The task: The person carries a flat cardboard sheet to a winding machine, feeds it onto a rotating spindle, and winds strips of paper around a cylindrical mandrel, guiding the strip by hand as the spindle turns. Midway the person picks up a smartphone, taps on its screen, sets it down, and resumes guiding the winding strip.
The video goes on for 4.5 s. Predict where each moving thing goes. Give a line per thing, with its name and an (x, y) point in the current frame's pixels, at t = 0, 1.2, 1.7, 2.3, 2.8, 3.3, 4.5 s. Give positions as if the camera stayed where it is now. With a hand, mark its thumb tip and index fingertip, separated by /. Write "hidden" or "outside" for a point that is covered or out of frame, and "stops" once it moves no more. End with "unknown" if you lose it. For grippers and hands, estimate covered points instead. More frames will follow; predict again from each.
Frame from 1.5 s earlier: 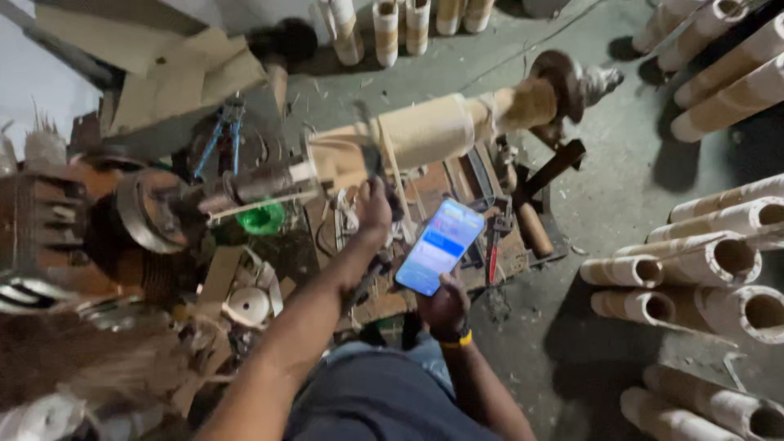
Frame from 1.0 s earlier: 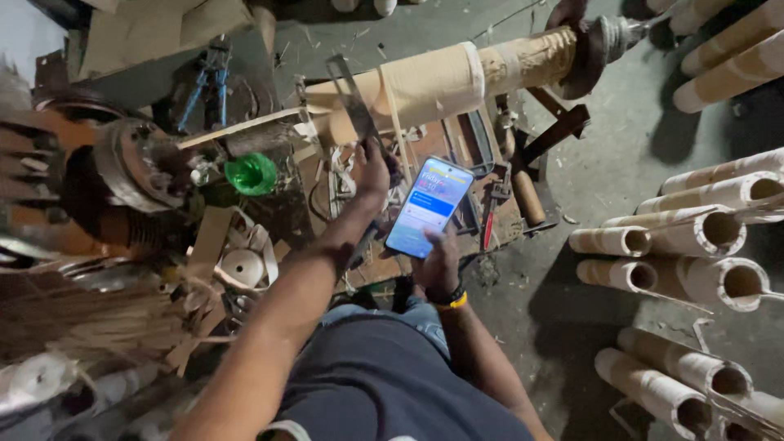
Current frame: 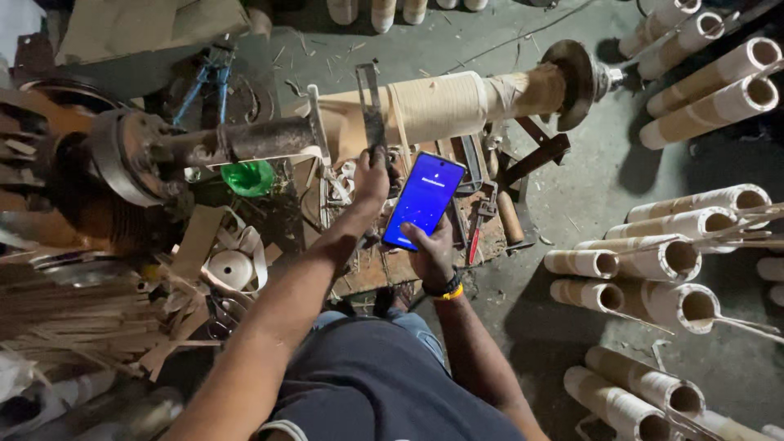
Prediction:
smartphone: (424, 202) (414, 230) (322, 262) (226, 267) (213, 268) stops
flat slotted metal bar: (371, 115) (319, 245) hidden hidden hidden (298, 277) (371, 120)
long narrow paper winding strip: (403, 137) (403, 137) (403, 137) (425, 169) (422, 191) (403, 184) (397, 192)
left hand: (382, 139)/(387, 151) (323, 262)/(308, 263) (295, 277)/(330, 265) (202, 264)/(212, 270) (305, 286)/(282, 280) (295, 319)/(298, 314) (375, 156)/(382, 163)
right hand: (406, 226)/(410, 203) (420, 253)/(408, 239) (344, 259)/(340, 241) (449, 220)/(437, 231) (447, 235)/(435, 249) (417, 241)/(414, 257) (411, 256)/(408, 277)

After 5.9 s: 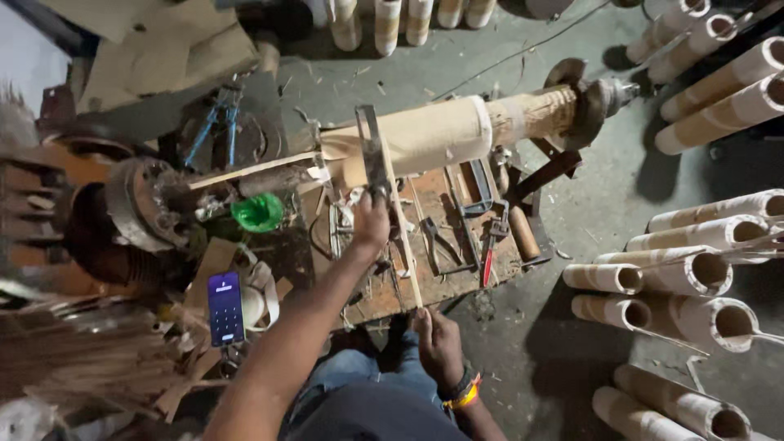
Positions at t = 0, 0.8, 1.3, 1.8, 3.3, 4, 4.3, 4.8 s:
flat slotted metal bar: (371, 152) (368, 167) (366, 152) (348, 151) (365, 143) (361, 142) (353, 148) (360, 146)
long narrow paper winding strip: (404, 243) (400, 247) (403, 242) (406, 232) (401, 223) (401, 222) (398, 225) (394, 225)
left hand: (380, 186)/(388, 191) (371, 185)/(381, 190) (372, 183)/(385, 189) (365, 181)/(371, 180) (377, 173)/(384, 181) (370, 174)/(373, 174) (364, 179)/(359, 170) (370, 179)/(377, 183)
right hand: (423, 312)/(418, 325) (419, 310)/(415, 327) (420, 305)/(416, 322) (422, 299)/(420, 317) (419, 289)/(416, 307) (417, 286)/(415, 305) stops

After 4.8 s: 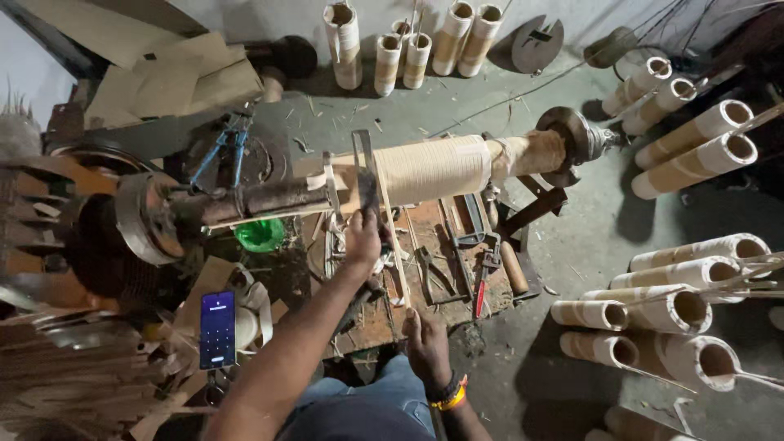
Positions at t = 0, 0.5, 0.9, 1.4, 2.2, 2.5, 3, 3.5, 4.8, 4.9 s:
flat slotted metal bar: (365, 175) (346, 171) (361, 174) (365, 193) (374, 191) (371, 191) (380, 187) (370, 191) (365, 195) (381, 190)
left hand: (373, 207)/(379, 211) (362, 201)/(367, 208) (369, 209)/(379, 214) (376, 209)/(379, 217) (381, 219)/(388, 221) (379, 215)/(387, 215) (383, 222)/(388, 217) (378, 215)/(387, 219) (378, 231)/(376, 221) (375, 222)/(386, 226)
right hand: (413, 311)/(410, 332) (412, 312)/(410, 332) (413, 313)/(409, 332) (413, 315)/(408, 335) (409, 322)/(405, 345) stops

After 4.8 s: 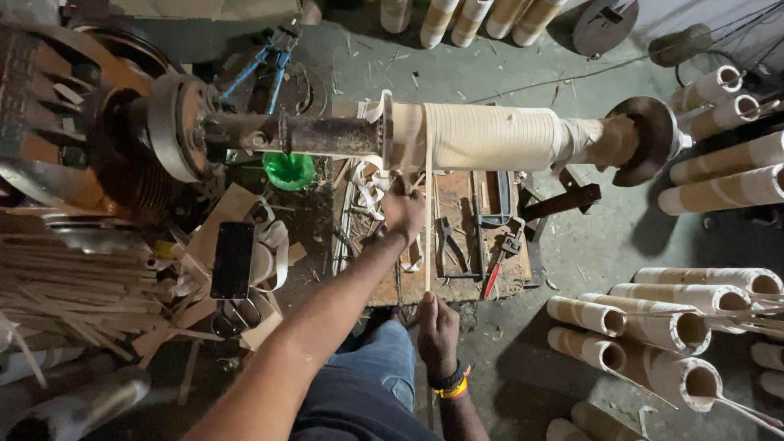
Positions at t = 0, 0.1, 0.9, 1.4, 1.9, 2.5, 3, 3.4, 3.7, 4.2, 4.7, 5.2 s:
flat slotted metal bar: (409, 149) (427, 148) (408, 147) (422, 147) (407, 149) (417, 145) (406, 147) (416, 149) (401, 152) (416, 149) (413, 149) (402, 150)

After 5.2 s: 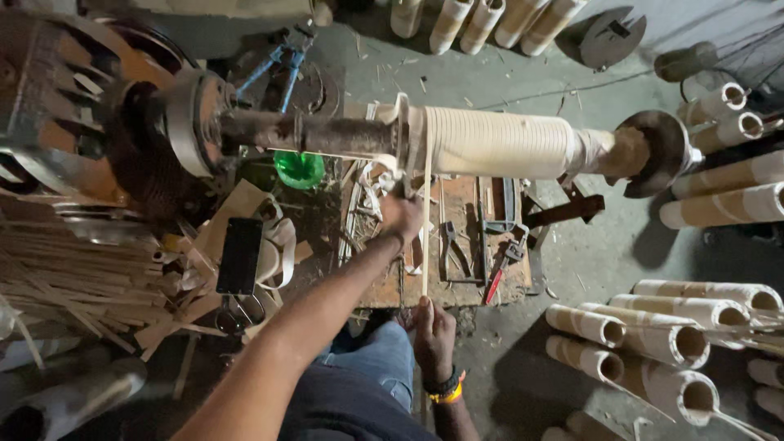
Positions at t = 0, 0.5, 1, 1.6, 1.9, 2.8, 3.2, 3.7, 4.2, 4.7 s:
flat slotted metal bar: (414, 153) (413, 152) (414, 155) (410, 155) (415, 160) (412, 156) (413, 161) (417, 169) (415, 167) (391, 193)
left hand: (415, 188)/(417, 182) (422, 194)/(420, 194) (417, 201)/(420, 200) (416, 202)/(415, 197) (414, 205)/(415, 201) (408, 200)/(413, 194) (414, 209)/(414, 212) (414, 211)/(417, 208) (414, 209)/(414, 204) (400, 230)/(400, 215)

